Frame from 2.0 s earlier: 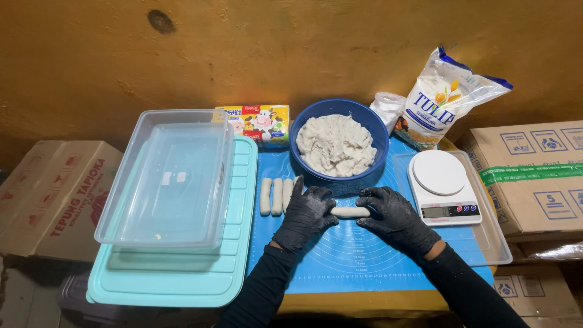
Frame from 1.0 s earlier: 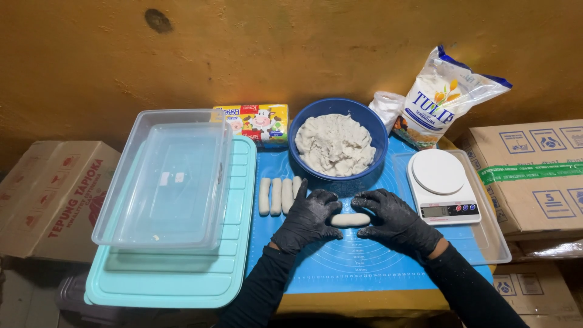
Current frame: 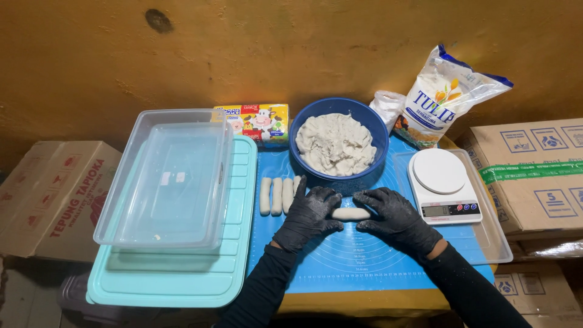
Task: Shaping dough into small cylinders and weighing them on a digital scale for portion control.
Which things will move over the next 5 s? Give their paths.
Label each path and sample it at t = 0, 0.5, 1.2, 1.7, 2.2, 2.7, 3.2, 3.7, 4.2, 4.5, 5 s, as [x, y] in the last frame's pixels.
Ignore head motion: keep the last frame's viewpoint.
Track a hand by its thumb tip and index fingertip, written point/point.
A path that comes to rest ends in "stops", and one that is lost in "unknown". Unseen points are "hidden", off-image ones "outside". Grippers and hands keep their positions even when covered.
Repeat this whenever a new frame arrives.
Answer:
left hand: [344, 226]/[341, 200] [343, 223]/[341, 205] [347, 225]/[344, 205] [348, 225]/[345, 205] [351, 222]/[346, 208] [346, 223]/[343, 207] [344, 222]/[338, 206] [339, 224]/[334, 207] [338, 225]/[334, 204] [341, 223]/[336, 206] [341, 214]/[336, 196]
right hand: [356, 227]/[353, 200] [354, 223]/[354, 206] [350, 224]/[349, 205] [350, 223]/[348, 204] [351, 221]/[351, 206] [355, 222]/[355, 208] [356, 222]/[358, 208] [364, 224]/[361, 206] [363, 227]/[360, 202] [357, 224]/[359, 209] [358, 215]/[358, 193]

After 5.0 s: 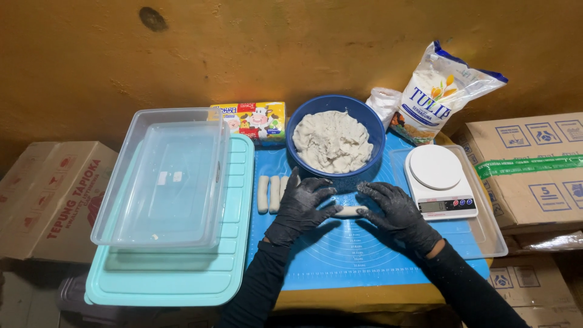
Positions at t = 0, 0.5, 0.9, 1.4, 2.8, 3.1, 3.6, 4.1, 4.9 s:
left hand: [339, 210]/[334, 192] [314, 182]/[321, 164] [317, 181]/[319, 163] [319, 181]/[319, 164] stops
right hand: [357, 211]/[357, 189] [322, 223]/[336, 190] [318, 245]/[337, 208] [312, 254]/[334, 214] [312, 240]/[329, 195] [310, 257]/[331, 216] [313, 258]/[331, 213] [310, 246]/[331, 199] [317, 267]/[325, 222]

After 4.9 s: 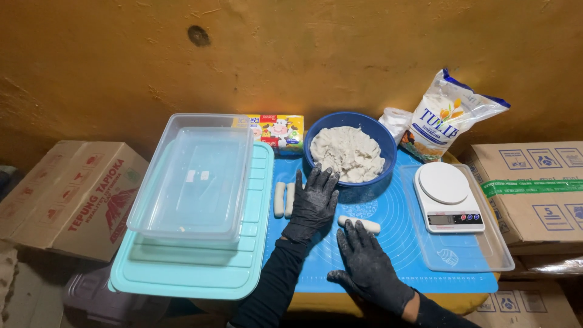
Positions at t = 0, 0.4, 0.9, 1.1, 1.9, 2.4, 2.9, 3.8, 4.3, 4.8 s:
white dough cylinder: [359, 224] [359, 226] [357, 228] [358, 233] [360, 232] [360, 232] [358, 230] [358, 202] stops
left hand: [337, 191]/[338, 175] [346, 210]/[347, 203] [351, 238]/[352, 224] [353, 240]/[352, 231] [354, 241]/[359, 213] [353, 242]/[353, 225] [351, 241]/[350, 222] [351, 209]/[348, 197] [346, 209]/[342, 197] [347, 206]/[344, 196]
right hand: [329, 273]/[338, 229] [388, 231]/[383, 210] [357, 242]/[363, 220] [356, 251]/[363, 229] [370, 245]/[374, 217] [365, 246]/[364, 219] [368, 241]/[365, 218] [367, 205]/[365, 197] [364, 210]/[368, 200] [369, 208]/[371, 197]

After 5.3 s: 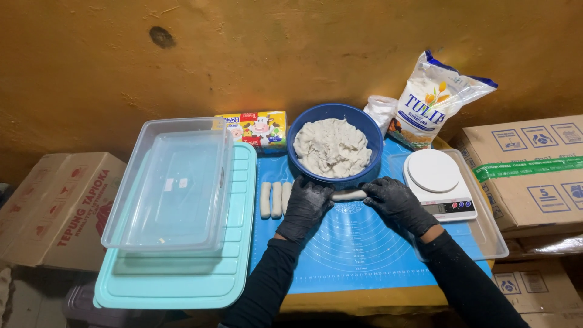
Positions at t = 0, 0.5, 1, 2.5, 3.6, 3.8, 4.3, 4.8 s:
white dough cylinder: [348, 195] [347, 195] [347, 202] [347, 213] [345, 206] [346, 207] [346, 215] [345, 218]
left hand: [333, 202]/[331, 190] [328, 200]/[324, 188] [320, 188]/[324, 177] [320, 188]/[325, 175] [328, 198]/[328, 190] [330, 201]/[331, 192] [331, 212]/[333, 199] [328, 218]/[328, 218]
right hand: [363, 201]/[363, 189] [373, 195]/[370, 181] [358, 221]/[350, 196] [321, 253]/[341, 206] [342, 230]/[350, 199] [342, 235]/[350, 201] [365, 232]/[363, 208] [361, 243]/[360, 215]

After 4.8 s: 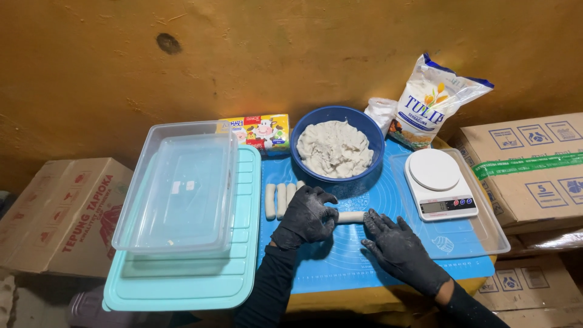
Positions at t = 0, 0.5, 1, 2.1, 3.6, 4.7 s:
white dough cylinder: [350, 217] [352, 221] [350, 224] [345, 224] [332, 208] [312, 197]
left hand: [333, 217]/[334, 217] [333, 227]/[334, 211] [339, 237]/[335, 220] [335, 222]/[333, 210] [291, 171]/[290, 164] [285, 169]/[284, 164]
right hand: [365, 242]/[364, 214] [369, 228]/[368, 207] [353, 244]/[356, 216] [343, 247]/[347, 214] [326, 203]/[329, 200] [304, 193]/[316, 196]

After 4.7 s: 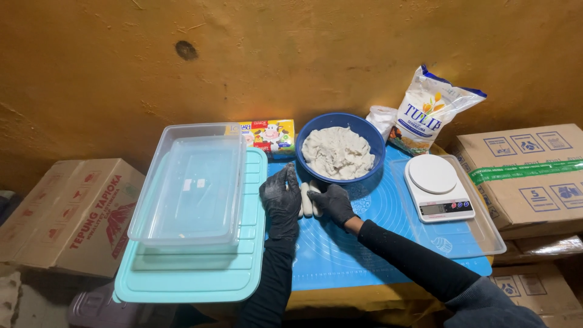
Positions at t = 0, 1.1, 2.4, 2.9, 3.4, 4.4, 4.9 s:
white dough cylinder: [297, 200] [297, 200] [290, 200] [293, 202] [363, 201] [364, 229] [365, 231]
left hand: [293, 170]/[291, 165] [273, 171]/[276, 160] [267, 178]/[264, 166] [267, 177]/[264, 165] [285, 176]/[281, 166] [318, 190]/[327, 175] [319, 193]/[330, 175]
right hand: [309, 194]/[320, 199] [312, 223]/[317, 178] [290, 195]/[294, 183] [296, 211]/[294, 192] [360, 210]/[359, 195] [345, 279]/[349, 227] [341, 282]/[351, 230]

